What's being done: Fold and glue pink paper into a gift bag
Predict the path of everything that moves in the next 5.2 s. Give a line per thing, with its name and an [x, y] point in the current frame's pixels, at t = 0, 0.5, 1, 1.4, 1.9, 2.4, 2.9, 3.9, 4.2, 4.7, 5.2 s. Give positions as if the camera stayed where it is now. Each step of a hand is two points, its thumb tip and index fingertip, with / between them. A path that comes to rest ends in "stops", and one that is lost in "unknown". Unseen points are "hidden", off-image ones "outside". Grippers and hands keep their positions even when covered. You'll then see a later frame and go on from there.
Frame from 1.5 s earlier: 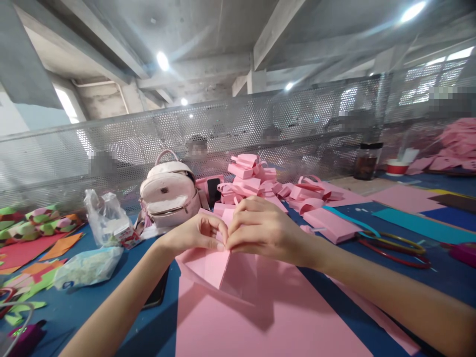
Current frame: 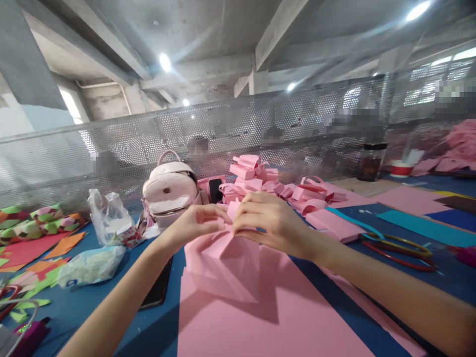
partly folded pink paper bag: [225, 260] [242, 238] [246, 236] [245, 237] [245, 240] [244, 240] [244, 240] [244, 240] [244, 240] [247, 245] [246, 245]
left hand: [229, 227]/[232, 224] [238, 227]/[233, 209] [224, 217]/[227, 215] [224, 219]/[229, 215] [223, 224]/[228, 219] stops
right hand: [233, 231]/[233, 233] [243, 209]/[244, 213] [244, 207]/[244, 213] [242, 211]/[243, 216] [238, 215]/[241, 218] stops

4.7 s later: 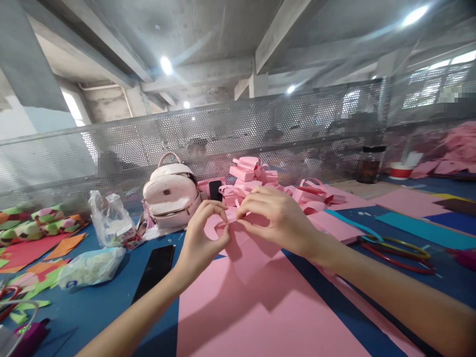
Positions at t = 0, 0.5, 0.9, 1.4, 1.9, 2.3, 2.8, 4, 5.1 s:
partly folded pink paper bag: [245, 246] [245, 246] [245, 236] [245, 231] [244, 231] [244, 231] [245, 233] [246, 247] [253, 263]
left hand: [224, 226]/[228, 223] [224, 225]/[228, 221] [222, 222]/[224, 218] [220, 219]/[221, 214] [220, 220]/[221, 215] [220, 220]/[221, 215] [223, 222]/[221, 216] [225, 225]/[228, 224] [234, 231]/[243, 238]
right hand: [239, 216]/[239, 221] [239, 215]/[239, 220] [244, 208]/[244, 214] [247, 205]/[247, 210] [247, 205]/[246, 210] [247, 205]/[246, 211] [245, 207]/[244, 213] [239, 216]/[238, 220] [241, 235]/[241, 238]

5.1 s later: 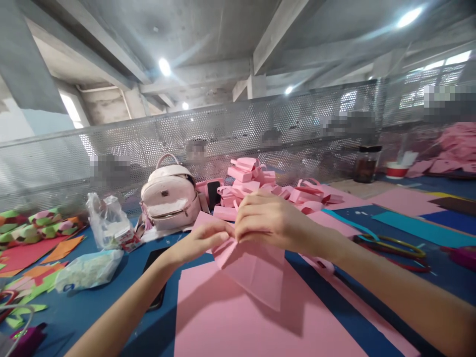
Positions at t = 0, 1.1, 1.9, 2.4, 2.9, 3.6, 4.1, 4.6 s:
partly folded pink paper bag: [248, 264] [255, 281] [223, 266] [222, 264] [223, 264] [218, 263] hidden hidden
left hand: [230, 232]/[240, 238] [237, 267]/[232, 268] [218, 275]/[220, 283] [214, 279]/[218, 286] [230, 283]/[227, 281] [220, 278]/[224, 275] unknown
right hand: [236, 236]/[237, 239] [265, 238]/[258, 238] unknown

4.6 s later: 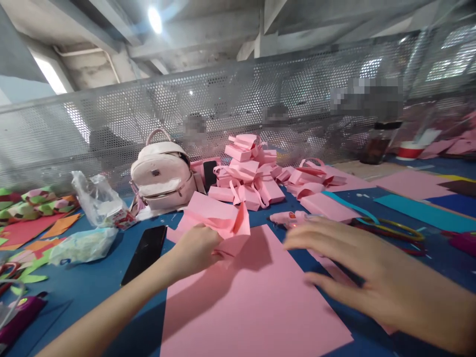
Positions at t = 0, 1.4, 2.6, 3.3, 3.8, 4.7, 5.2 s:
partly folded pink paper bag: hidden [228, 225] [221, 238] [224, 244] [227, 240] stops
right hand: [304, 264]/[286, 246] [244, 234]/[247, 237] [240, 256]/[232, 249] [236, 276]/[216, 259] [238, 258]/[223, 241] [242, 255]/[226, 239] [241, 256]/[225, 241]

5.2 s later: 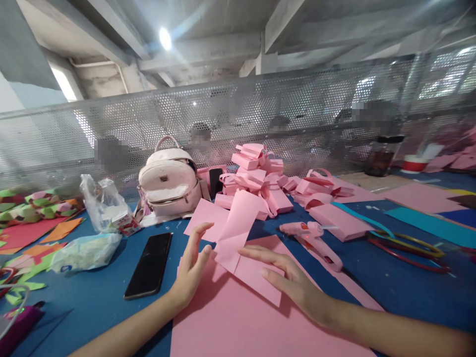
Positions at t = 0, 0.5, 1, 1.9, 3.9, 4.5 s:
partly folded pink paper bag: [243, 250] [243, 250] [243, 250] [243, 250] [245, 253] [234, 267]
left hand: [209, 243]/[211, 226] [206, 236]/[208, 253] [213, 245]/[214, 242] [212, 243]/[215, 244] [191, 305]/[195, 257] [235, 267]/[221, 236]
right hand: [258, 268]/[239, 252] [258, 268]/[239, 251] [258, 266]/[239, 250] [257, 268]/[239, 252] [260, 273]/[239, 258] [273, 271]/[260, 279]

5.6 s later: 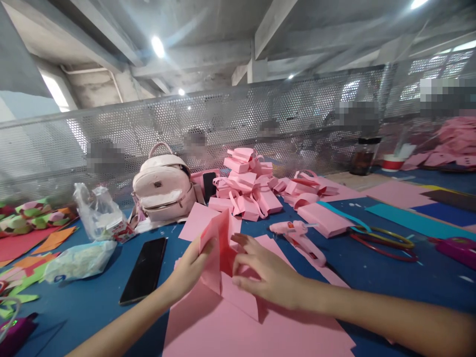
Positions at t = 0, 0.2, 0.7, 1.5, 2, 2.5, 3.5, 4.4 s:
partly folded pink paper bag: [225, 263] [223, 261] [220, 251] [227, 240] [232, 248] [234, 243] [235, 239] hidden
left hand: [216, 238]/[224, 232] [214, 237]/[222, 230] [209, 244]/[211, 222] [182, 240]/[193, 236] [187, 304]/[209, 279] [188, 310]/[208, 287] unknown
right hand: [230, 280]/[236, 280] [229, 283]/[235, 285] [231, 262]/[238, 271] [234, 247]/[245, 256] [240, 254]/[248, 264] [238, 253]/[250, 263] [238, 249]/[248, 263] unknown

